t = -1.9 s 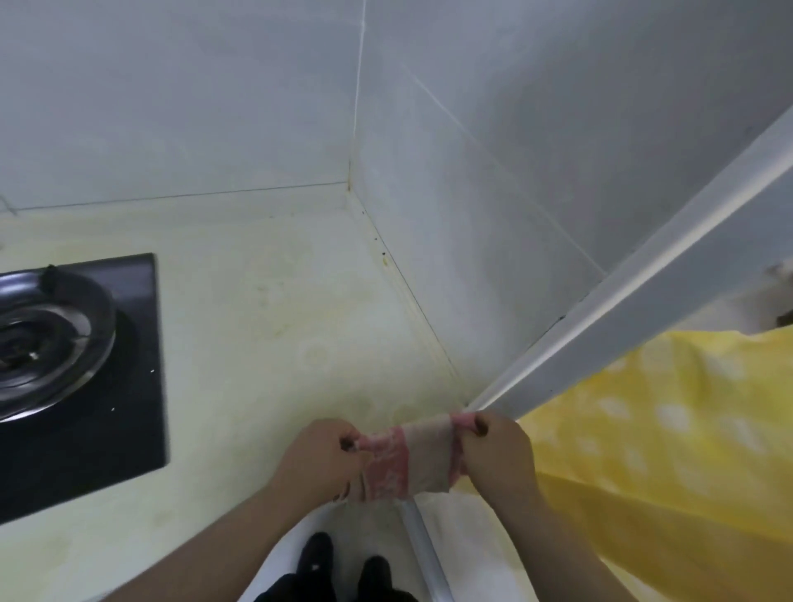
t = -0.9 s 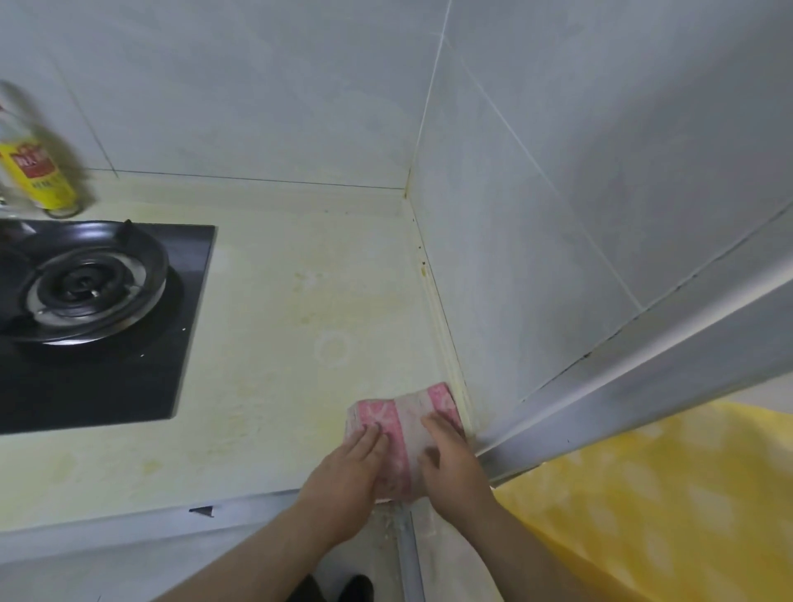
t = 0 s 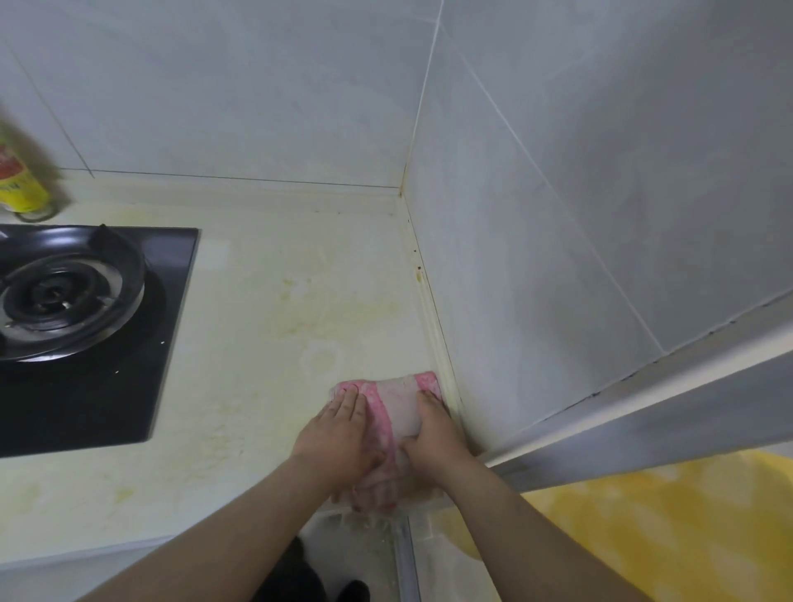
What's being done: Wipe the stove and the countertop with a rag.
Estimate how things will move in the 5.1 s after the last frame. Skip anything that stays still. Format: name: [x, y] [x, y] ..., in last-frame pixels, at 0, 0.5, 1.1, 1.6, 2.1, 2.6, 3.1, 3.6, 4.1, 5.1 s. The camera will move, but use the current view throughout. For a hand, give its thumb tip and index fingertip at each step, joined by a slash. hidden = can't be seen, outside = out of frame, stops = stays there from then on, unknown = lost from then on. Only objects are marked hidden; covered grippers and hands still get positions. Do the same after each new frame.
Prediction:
pink and white striped rag: [390, 437] [380, 395] [377, 344] [369, 308] [364, 276] [361, 242] [359, 245] [358, 282] [356, 311] [357, 435]
left hand: [386, 440]/[363, 381] [378, 401]/[360, 344] [376, 344]/[360, 296] [368, 307]/[354, 261] [363, 273]/[349, 232] [357, 243]/[346, 206] [354, 250]/[344, 212] [353, 285]/[342, 244] [349, 323]/[338, 271] [349, 451]/[331, 379]
right hand: [406, 434]/[422, 387] [386, 392]/[410, 352] [381, 340]/[403, 307] [378, 307]/[398, 275] [371, 276]/[391, 249] [363, 238]/[376, 226] [364, 240]/[372, 226] [366, 283]/[384, 254] [364, 317]/[388, 281] [374, 430]/[390, 381]

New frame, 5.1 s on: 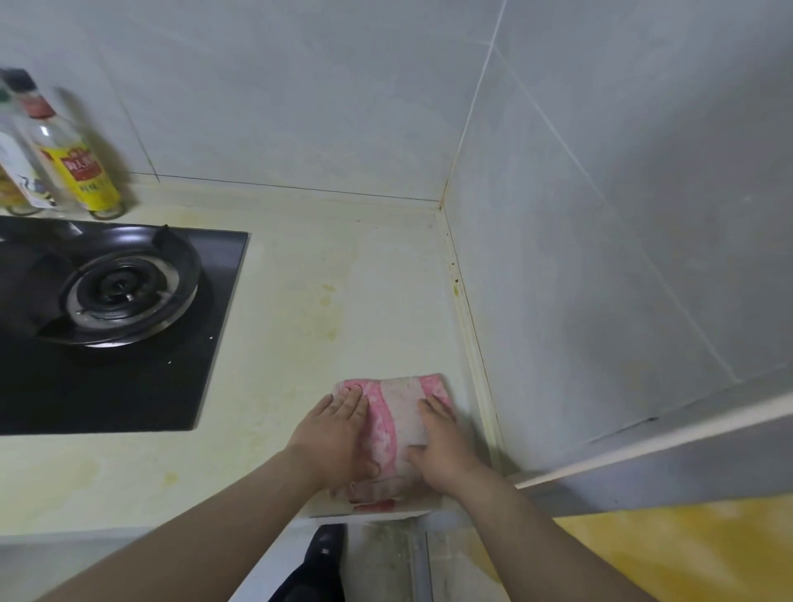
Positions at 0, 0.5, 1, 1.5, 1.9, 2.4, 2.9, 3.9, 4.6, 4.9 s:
pink and white striped rag: [390, 443] [387, 484] [388, 489] [365, 449] [355, 396] [351, 342] [350, 302] [350, 247] [344, 276] [339, 295]
left hand: [383, 458]/[368, 385] [393, 534]/[363, 438] [355, 503]/[354, 444] [353, 445]/[334, 392] [347, 398]/[329, 346] [345, 342]/[329, 296] [344, 300]/[331, 260] [345, 246]/[335, 211] [335, 283]/[329, 240] [329, 303]/[324, 258]
right hand: [408, 439]/[425, 391] [408, 495]/[424, 437] [415, 485]/[411, 441] [379, 448]/[390, 394] [370, 395]/[381, 351] [366, 342]/[376, 306] [364, 303]/[376, 273] [361, 246]/[373, 223] [356, 278]/[370, 250] [352, 298]/[366, 267]

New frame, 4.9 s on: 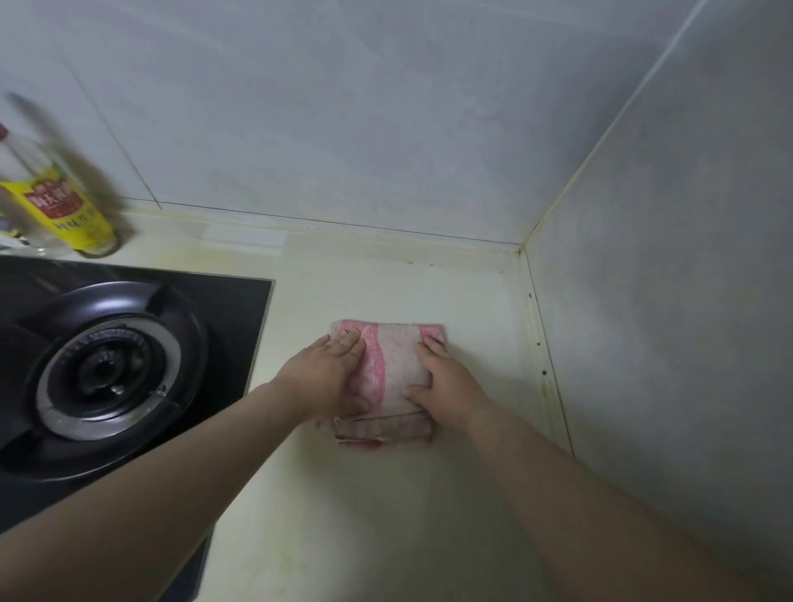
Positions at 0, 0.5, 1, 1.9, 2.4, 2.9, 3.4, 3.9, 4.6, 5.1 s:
pink and white striped rag: [385, 382] [377, 454] [366, 551] outside outside outside outside outside outside [284, 526]
left hand: [372, 397]/[366, 327] [360, 476]/[354, 391] [348, 581]/[339, 475] outside outside outside outside outside outside/[253, 565] [244, 545]/[265, 458]
right hand: [403, 389]/[420, 338] [396, 461]/[414, 397] [389, 560]/[407, 475] outside outside outside outside outside outside/[328, 553] [310, 548]/[335, 452]

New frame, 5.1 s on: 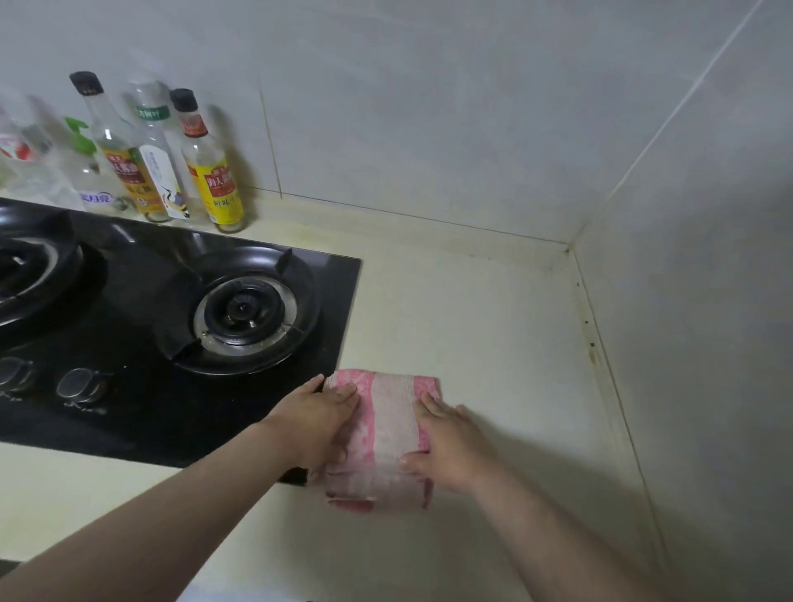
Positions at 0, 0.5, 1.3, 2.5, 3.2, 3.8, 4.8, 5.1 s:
pink and white striped rag: [378, 437] [384, 376] [393, 317] [399, 275] [395, 325] [386, 426] [381, 574] [365, 549]
left hand: [349, 444]/[363, 384] [360, 378]/[373, 330] [374, 318]/[385, 277] [378, 281]/[391, 243] [366, 337]/[378, 296] [350, 446]/[368, 376] [340, 582]/[362, 531] [304, 508]/[312, 475]
right hand: [399, 454]/[417, 388] [403, 393]/[422, 340] [408, 329]/[427, 289] [413, 284]/[429, 249] [411, 342]/[430, 298] [409, 448]/[426, 384] outside/[378, 544] [342, 599]/[364, 538]

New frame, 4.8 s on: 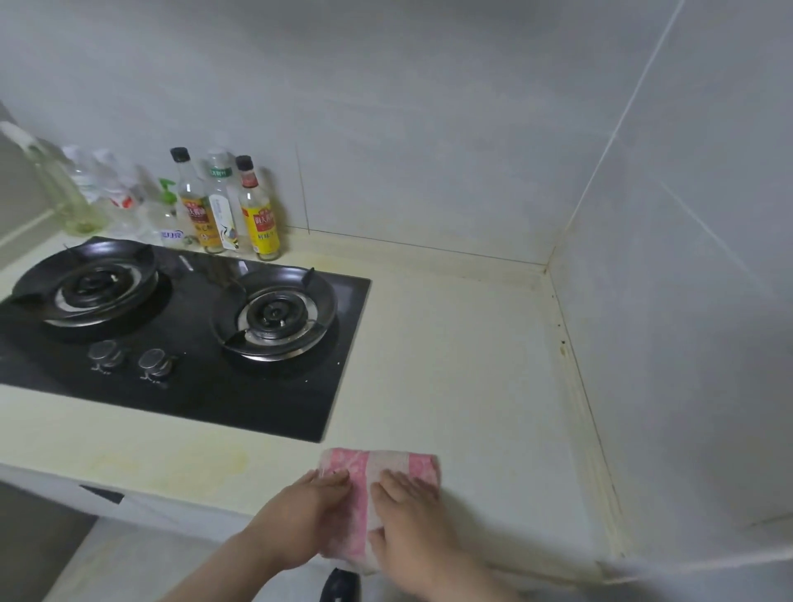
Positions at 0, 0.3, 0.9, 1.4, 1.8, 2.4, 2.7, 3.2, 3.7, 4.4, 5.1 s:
pink and white striped rag: [375, 503] [365, 492] [372, 377] [382, 314] [381, 295] [331, 266] [314, 264] [375, 280] [341, 271] [365, 278] [336, 268]
left hand: [342, 504]/[362, 476] [317, 450]/[324, 430] [294, 329]/[290, 320] [311, 342]/[310, 342] [311, 342]/[311, 342] [315, 346]/[314, 343] [315, 344]/[313, 341] [314, 344]/[309, 343] stops
right hand: [376, 527]/[375, 485] [344, 521]/[365, 490] [355, 367]/[383, 339] [363, 307]/[387, 287] [360, 291]/[378, 270] [306, 267]/[303, 252] [286, 267]/[285, 251] [358, 278]/[352, 259] [317, 270]/[315, 253] [345, 278]/[341, 258] [313, 269]/[309, 253]

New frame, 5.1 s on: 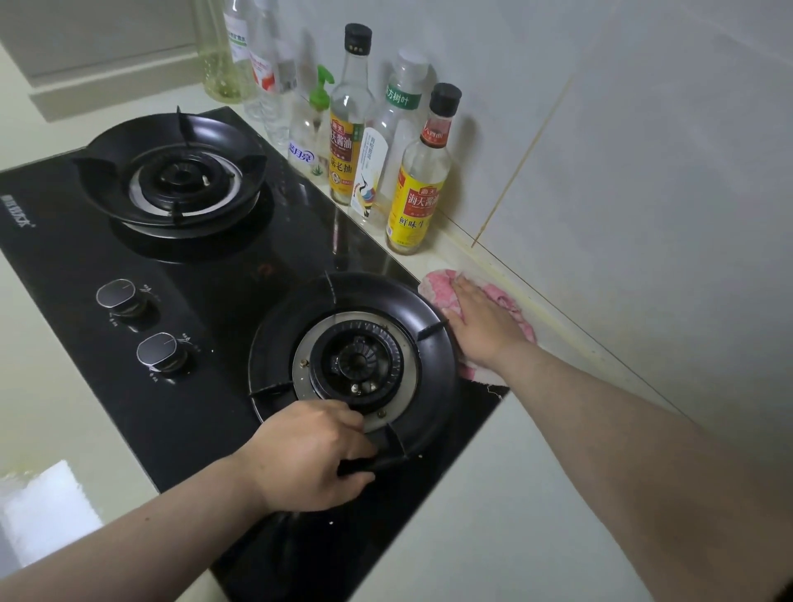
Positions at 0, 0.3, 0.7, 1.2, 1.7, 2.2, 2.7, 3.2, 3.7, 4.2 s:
pink and white striped rag: [478, 323] [506, 369] [459, 473] outside outside outside outside outside outside outside
left hand: [373, 482]/[363, 468] [374, 484]/[366, 467] [333, 493]/[342, 456] [37, 601]/[47, 582] outside outside outside outside/[32, 533] outside/[30, 544] outside/[29, 547]
right hand: [446, 307]/[455, 275] [474, 350]/[487, 315] [421, 457]/[438, 402] outside/[332, 522] outside outside outside outside/[102, 515] outside outside/[138, 533]

